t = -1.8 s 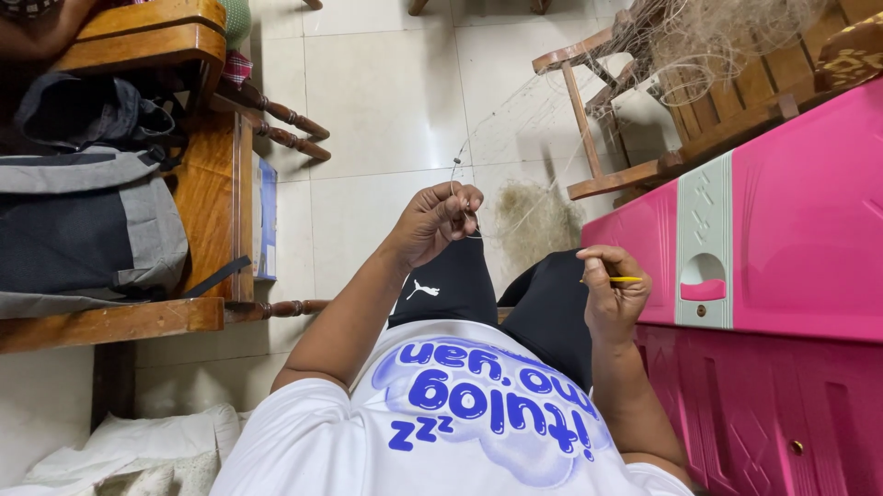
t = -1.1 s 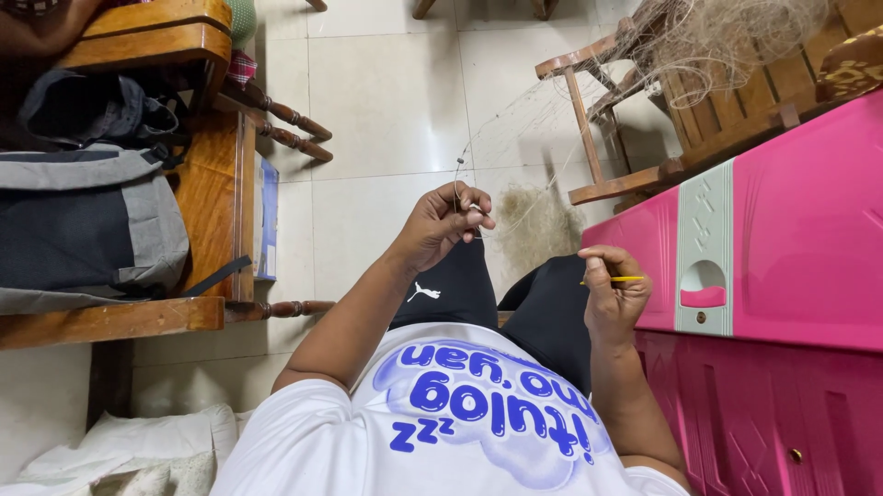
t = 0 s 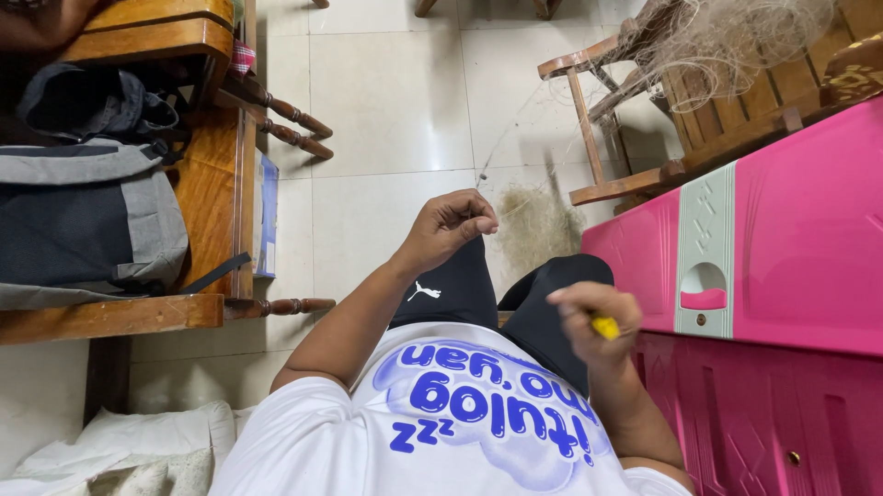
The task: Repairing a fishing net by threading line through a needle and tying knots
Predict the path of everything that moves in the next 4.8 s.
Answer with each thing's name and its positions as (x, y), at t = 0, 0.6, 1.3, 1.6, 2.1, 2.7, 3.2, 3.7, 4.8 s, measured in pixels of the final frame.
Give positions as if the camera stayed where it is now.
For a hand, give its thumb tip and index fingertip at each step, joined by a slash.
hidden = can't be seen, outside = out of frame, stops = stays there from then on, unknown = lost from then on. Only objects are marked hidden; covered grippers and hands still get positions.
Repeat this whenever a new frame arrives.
yellow netting needle: (604, 327) (510, 251) (500, 208) (497, 210) (465, 229) (633, 297) (599, 276) (480, 322) (524, 235)
clear nylon fishing net: (527, 138) (508, 133) (517, 142) (519, 142) (523, 146) (504, 127) (505, 126) (514, 132) (512, 140)
left hand: (495, 223)/(496, 227) (470, 195)/(473, 198) (469, 200)/(477, 206) (471, 202)/(478, 209) (486, 208)/(486, 213) (454, 180)/(454, 185) (441, 179)/(442, 186) (478, 219)/(455, 199) (472, 231)/(449, 209)
right hand: (561, 302)/(555, 296) (518, 261)/(498, 236) (513, 205)/(508, 203) (511, 205)/(507, 205) (481, 227)/(474, 223) (640, 297)/(638, 287) (581, 260)/(574, 251) (477, 315)/(461, 294) (525, 235)/(525, 232)

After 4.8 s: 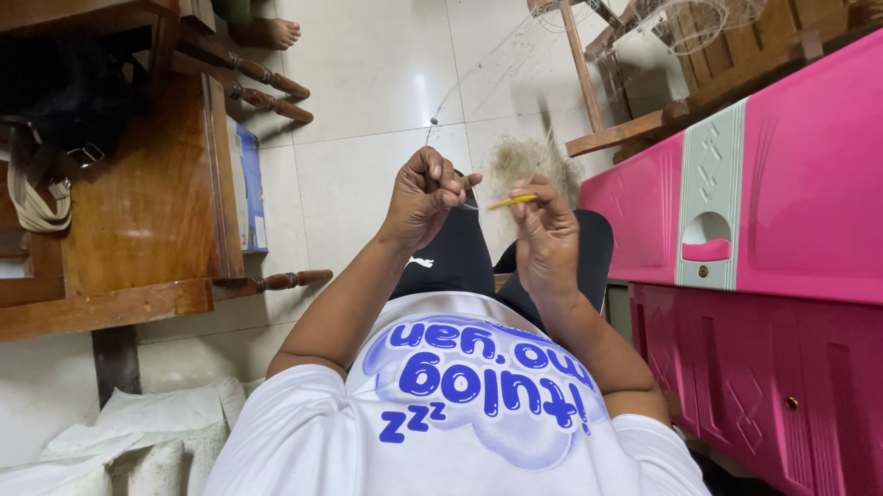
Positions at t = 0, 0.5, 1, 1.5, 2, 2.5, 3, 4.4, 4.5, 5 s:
yellow netting needle: (516, 200) (692, 278) (497, 175) (495, 188) (462, 197) (613, 274) (525, 254) (516, 270) (496, 283) (505, 188)
clear nylon fishing net: (497, 92) (487, 86) (499, 94) (496, 92) (507, 101) (491, 90) (488, 90) (497, 93) (512, 104) (500, 94)
left hand: (459, 198)/(433, 175) (453, 184)/(427, 172) (467, 200)/(440, 183) (464, 197)/(438, 182) (478, 205)/(455, 193) (452, 183)/(429, 177) (443, 176)/(423, 177) (443, 194)/(444, 186) (470, 224)/(465, 202) (458, 180)/(449, 173)
right hand: (516, 200)/(516, 196) (745, 275)/(763, 279) (496, 179)/(501, 169) (494, 187)/(498, 180) (469, 198)/(472, 188) (604, 283)/(610, 264) (512, 250)/(501, 227) (497, 262)/(478, 248) (482, 273)/(461, 258) (507, 186)/(499, 169)

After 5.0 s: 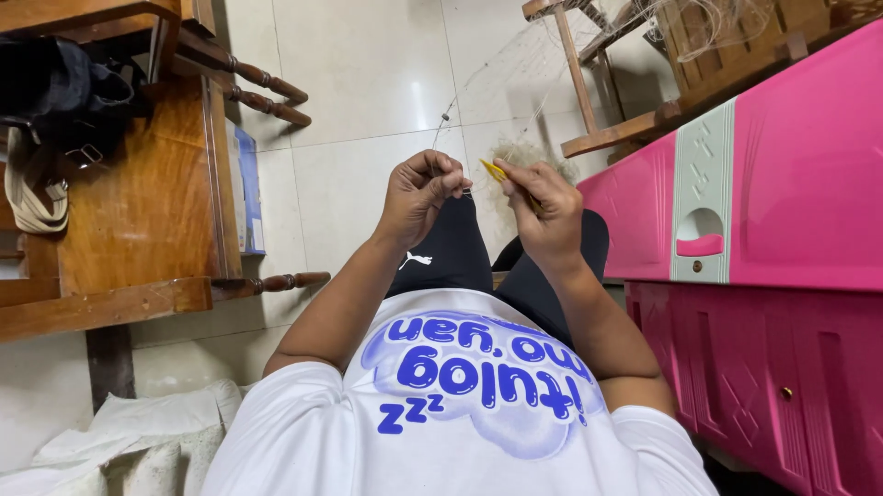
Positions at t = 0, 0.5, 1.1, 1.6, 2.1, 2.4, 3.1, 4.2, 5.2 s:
yellow netting needle: (505, 180) (479, 177) (470, 187) (463, 245) (502, 237) (531, 240) (573, 215) (523, 229) (469, 190)
left hand: (458, 175)/(450, 169) (458, 175)/(450, 168) (462, 177)/(455, 171) (467, 173)/(458, 168) (446, 160)/(437, 156) (444, 159)/(435, 158) (446, 165)/(434, 165) (463, 166)/(455, 165) (473, 174)/(466, 173)
right hand: (506, 179)/(499, 162) (487, 177)/(484, 172) (484, 182)/(480, 179) (466, 270)/(472, 243) (484, 229)/(478, 215) (509, 226)/(502, 220) (556, 192)/(549, 186) (537, 253)/(495, 189) (474, 194)/(485, 180)

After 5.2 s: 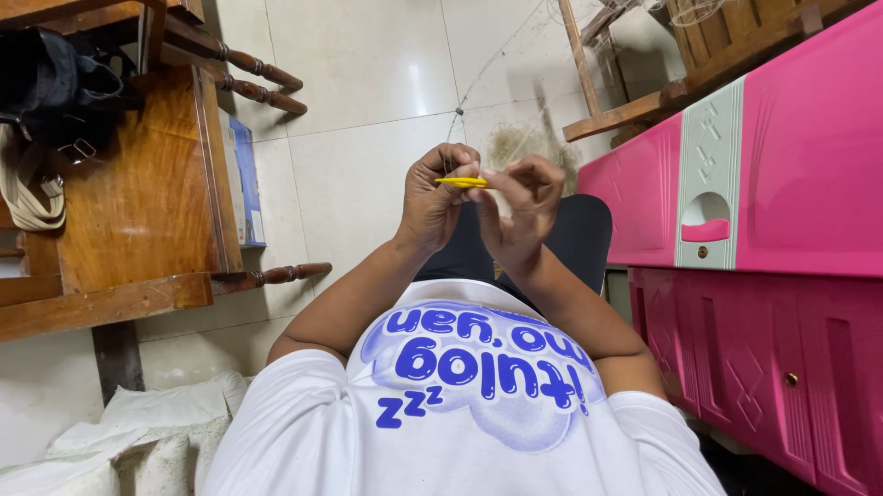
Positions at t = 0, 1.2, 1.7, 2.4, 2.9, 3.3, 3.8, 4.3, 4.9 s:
yellow netting needle: (469, 182) (521, 253) (479, 276) (487, 181) (472, 197) (507, 275) (567, 210) (577, 231) (542, 248)
clear nylon fishing net: (509, 85) (485, 65) (504, 93) (504, 86) (513, 90) (499, 80) (487, 75) (500, 78) (500, 80)
left hand: (473, 164)/(466, 163) (424, 141)/(432, 132) (461, 217)/(459, 176) (463, 176)/(454, 165) (477, 187)/(471, 178) (458, 166)/(449, 163) (434, 155)/(425, 155) (437, 164)/(446, 128) (443, 169)/(444, 170)
right hand: (474, 186)/(485, 171) (502, 240)/(493, 239) (463, 272)/(447, 245) (501, 178)/(493, 175) (489, 190)/(488, 184) (495, 315)/(505, 308) (547, 195)/(544, 188) (552, 203)/(551, 199) (517, 224)/(517, 223)

